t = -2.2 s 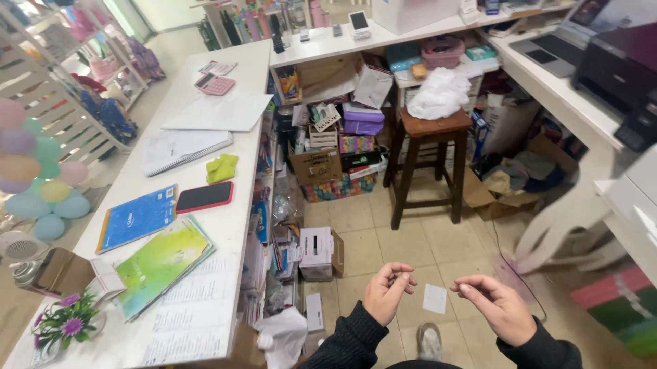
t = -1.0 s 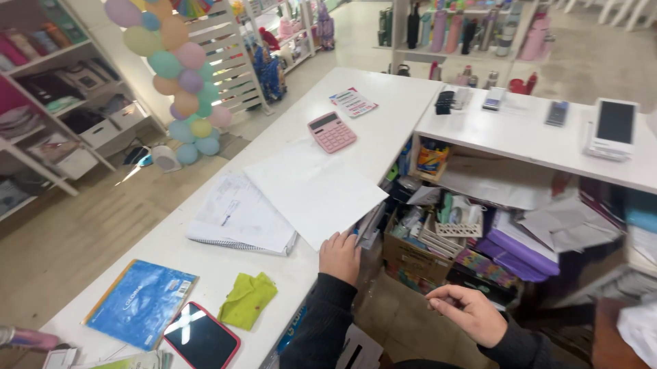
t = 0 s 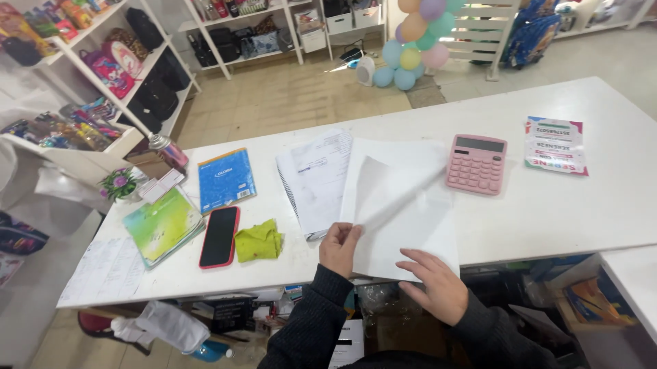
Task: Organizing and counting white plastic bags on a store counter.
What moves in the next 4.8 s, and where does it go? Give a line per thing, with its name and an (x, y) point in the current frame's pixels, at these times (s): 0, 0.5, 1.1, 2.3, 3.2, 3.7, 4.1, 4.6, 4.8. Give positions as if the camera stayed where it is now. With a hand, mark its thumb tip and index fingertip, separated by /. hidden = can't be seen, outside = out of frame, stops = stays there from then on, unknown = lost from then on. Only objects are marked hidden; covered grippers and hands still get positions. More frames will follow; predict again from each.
single white plastic bag: (395, 200) (305, 153) (123, 337) outside outside outside outside outside (9, 159)
stack of white plastic bags: (426, 234) (398, 203) (402, 175) stops
left hand: (360, 229)/(358, 234) (261, 190)/(260, 193) outside outside outside outside outside outside outside
right hand: (405, 284)/(402, 267) (398, 281)/(385, 248) (300, 271)/(306, 229) outside outside outside outside outside outside

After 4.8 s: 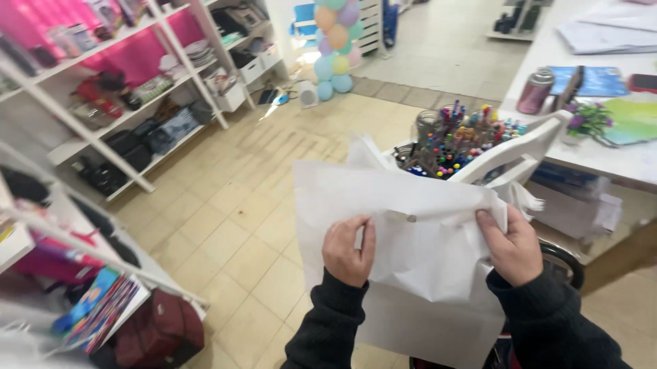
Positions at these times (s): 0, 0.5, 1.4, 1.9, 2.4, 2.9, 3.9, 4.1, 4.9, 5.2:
single white plastic bag: (406, 261) (421, 261) (398, 236) (398, 236) (398, 236) hidden hidden hidden hidden hidden
left hand: (366, 223)/(361, 217) (421, 216)/(409, 188) outside/(608, 336) outside outside outside outside outside outside outside
right hand: (481, 215)/(473, 209) (484, 230)/(487, 219) outside outside outside outside outside outside outside outside

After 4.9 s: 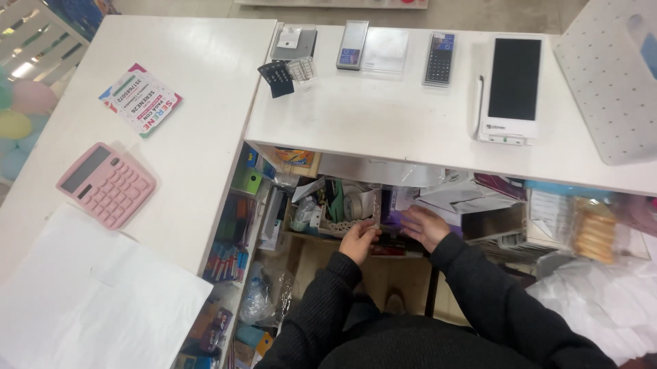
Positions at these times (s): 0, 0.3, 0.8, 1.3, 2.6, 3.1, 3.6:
stack of white plastic bags: (92, 302) (92, 302) (92, 302) (92, 302) (92, 302) (109, 310) (131, 305)
clear plastic pack of white bags: (380, 172) (371, 177) (379, 189) (390, 205) outside outside outside
left hand: (373, 230)/(374, 222) (372, 222)/(372, 214) (368, 221)/(368, 215) (358, 218)/(371, 216) outside outside outside
right hand: (411, 211)/(408, 206) (408, 186)/(407, 189) (417, 174)/(411, 172) (432, 227)/(424, 225) (186, 363)/(167, 357) (189, 322)/(201, 319) (172, 322)/(187, 322)

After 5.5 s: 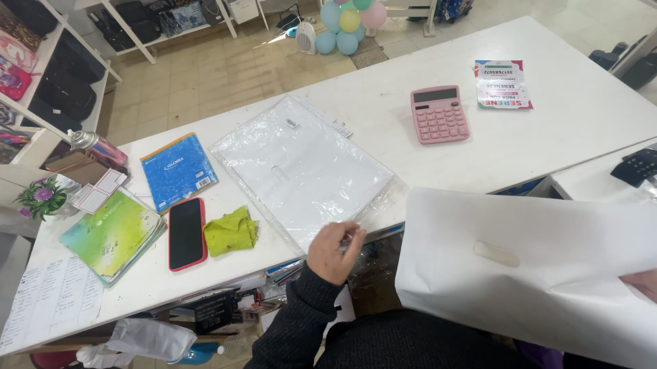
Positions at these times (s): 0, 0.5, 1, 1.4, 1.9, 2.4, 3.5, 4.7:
stack of white plastic bags: hidden (516, 277) (471, 230) (404, 237) (412, 242) (410, 242) (425, 283) (460, 268)
left hand: (361, 234)/(356, 230) (393, 245)/(397, 235) (339, 236)/(324, 230) (324, 241)/(321, 236) (329, 239)/(324, 231) (328, 230)/(332, 226) (307, 207)/(308, 204) (365, 283)/(371, 281)

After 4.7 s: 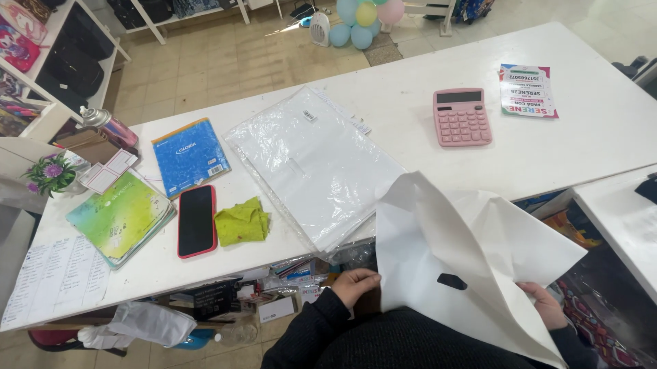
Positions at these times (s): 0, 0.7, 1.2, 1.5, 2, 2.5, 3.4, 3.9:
stack of white plastic bags: (472, 266) (485, 259) (447, 265) (466, 262) (471, 262) (455, 260) (416, 235) (350, 181)
clear plastic pack of white bags: (316, 169) (316, 169) (316, 168) (313, 170) (316, 171) (323, 169) (341, 167) (341, 173)
left hand: (377, 276)/(381, 275) (387, 272)/(387, 272) (347, 241)/(358, 233) (338, 259)/(370, 250) (352, 243)/(365, 240) (359, 244)/(367, 250) (353, 244)/(346, 242) (371, 258)/(368, 255)
right hand: (522, 282)/(505, 281) (535, 281)/(524, 272) (519, 284)/(516, 287) (539, 296)/(526, 286) (547, 300)/(542, 286) (521, 290)/(504, 288) (465, 273)/(452, 262) (389, 191)/(383, 196)

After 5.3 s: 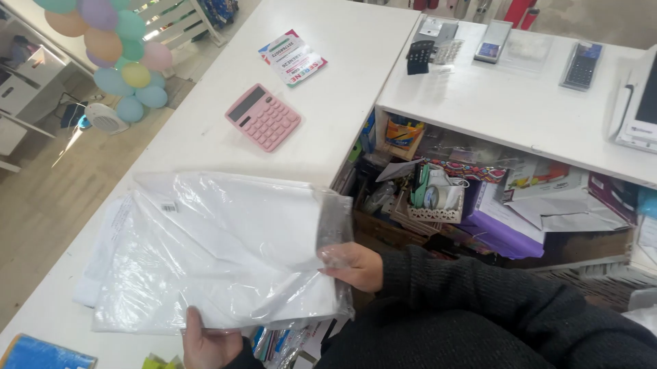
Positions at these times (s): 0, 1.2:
clear plastic pack of white bags: (226, 254) (491, 196)
left hand: (193, 308)/(204, 284) (450, 185)/(451, 187)
right hand: (326, 272)/(317, 274) (540, 220)/(533, 222)

